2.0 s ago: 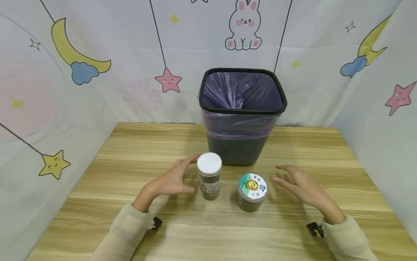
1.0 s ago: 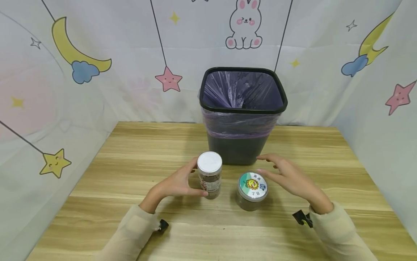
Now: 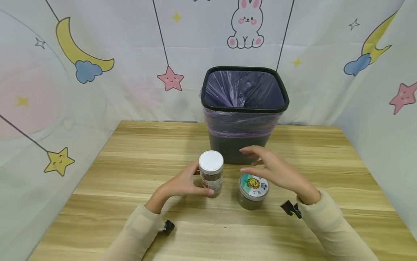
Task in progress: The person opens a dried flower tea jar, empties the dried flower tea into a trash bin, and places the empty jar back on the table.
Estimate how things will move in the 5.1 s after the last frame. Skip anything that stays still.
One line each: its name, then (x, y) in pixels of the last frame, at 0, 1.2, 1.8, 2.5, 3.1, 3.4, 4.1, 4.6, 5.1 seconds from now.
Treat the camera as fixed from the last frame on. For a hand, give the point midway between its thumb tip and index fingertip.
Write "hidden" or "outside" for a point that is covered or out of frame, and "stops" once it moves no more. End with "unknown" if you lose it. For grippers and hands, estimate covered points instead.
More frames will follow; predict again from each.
white round jar lid: (211, 161) (213, 162) (219, 164) (228, 165) (229, 166) (231, 168) stops
right hand: (236, 160) (211, 164) (210, 166) (220, 169) (219, 165) (219, 169) (218, 166) (219, 167) (219, 170)

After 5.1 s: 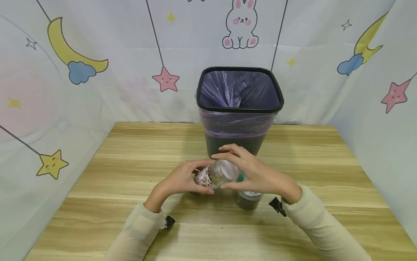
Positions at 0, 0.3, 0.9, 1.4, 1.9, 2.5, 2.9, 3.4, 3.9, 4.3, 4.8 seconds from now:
white round jar lid: (228, 170) (230, 168) (229, 170) (233, 166) (242, 165) (255, 164) (264, 164) (269, 169) (271, 174) (272, 180) (274, 188)
right hand: (215, 170) (217, 169) (221, 173) (226, 172) (233, 170) (246, 168) (255, 167) (259, 171) (261, 175) (261, 180) (263, 189)

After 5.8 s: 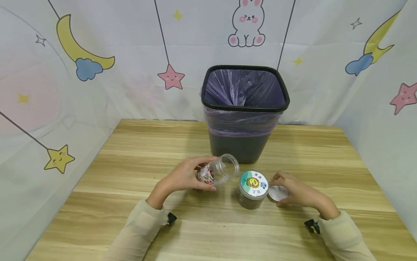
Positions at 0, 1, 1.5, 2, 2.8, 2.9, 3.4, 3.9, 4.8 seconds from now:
tall clear tea jar with floral label: (211, 172) (204, 162) (201, 156) (199, 149) (195, 143) (195, 143) (190, 137) (186, 129) (182, 106)
dried flower tea: hidden (197, 171) (198, 161) (197, 153) (193, 146) (193, 145) (189, 139) (184, 134) (175, 114)
left hand: (213, 173) (206, 162) (202, 156) (200, 149) (196, 142) (196, 141) (191, 137) (186, 128) (183, 104)
right hand: (267, 194) (273, 171) (278, 140) (274, 124) (275, 102) (274, 100) (272, 99) stops

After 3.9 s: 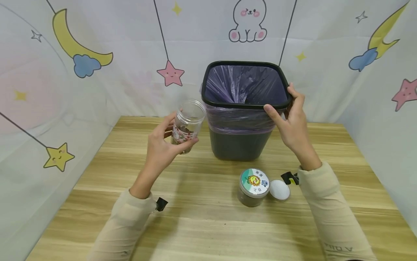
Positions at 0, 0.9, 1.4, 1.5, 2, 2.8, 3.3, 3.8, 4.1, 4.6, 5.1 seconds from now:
tall clear tea jar with floral label: (186, 128) (181, 104) (184, 95) (185, 94) (189, 85) (193, 73) (195, 70) (198, 69) (203, 68) (206, 66) (205, 66)
dried flower tea: (184, 132) (174, 112) (176, 105) (177, 103) hidden hidden hidden (163, 68) (213, 76) (223, 80) (221, 81)
left hand: (186, 126) (183, 101) (186, 92) (187, 91) (191, 83) (197, 73) (199, 69) (200, 65) (203, 60) (207, 58) (211, 58)

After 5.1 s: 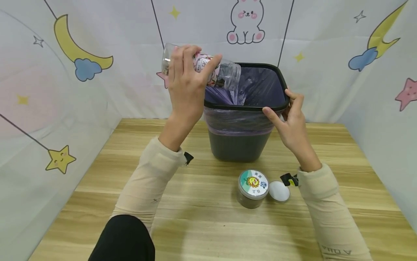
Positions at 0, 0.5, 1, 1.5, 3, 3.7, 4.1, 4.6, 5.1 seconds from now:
tall clear tea jar with floral label: (202, 67) (204, 67) (202, 65) (202, 64) (208, 64) (210, 63) (209, 63) (210, 62) (216, 63)
dried flower tea: (218, 82) (223, 82) (222, 80) (222, 81) (224, 85) (227, 86) hidden hidden hidden
left hand: (207, 59) (209, 60) (207, 60) (206, 60) (214, 59) (216, 60) (217, 58) (220, 62) (227, 63)

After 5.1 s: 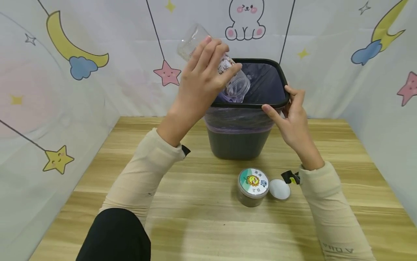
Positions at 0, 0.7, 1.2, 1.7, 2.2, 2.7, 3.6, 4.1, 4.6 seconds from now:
tall clear tea jar with floral label: (214, 61) (212, 55) (212, 57) (206, 63) (195, 69) (193, 73) (188, 94) (189, 116) (195, 137)
left hand: (225, 61) (230, 63) (223, 59) (214, 58) (197, 65) (193, 71) (188, 95) (189, 116) (195, 137)
right hand: (270, 97) (269, 97) (270, 97) (270, 97) (273, 98) (276, 99) (282, 113) (280, 126) (273, 143)

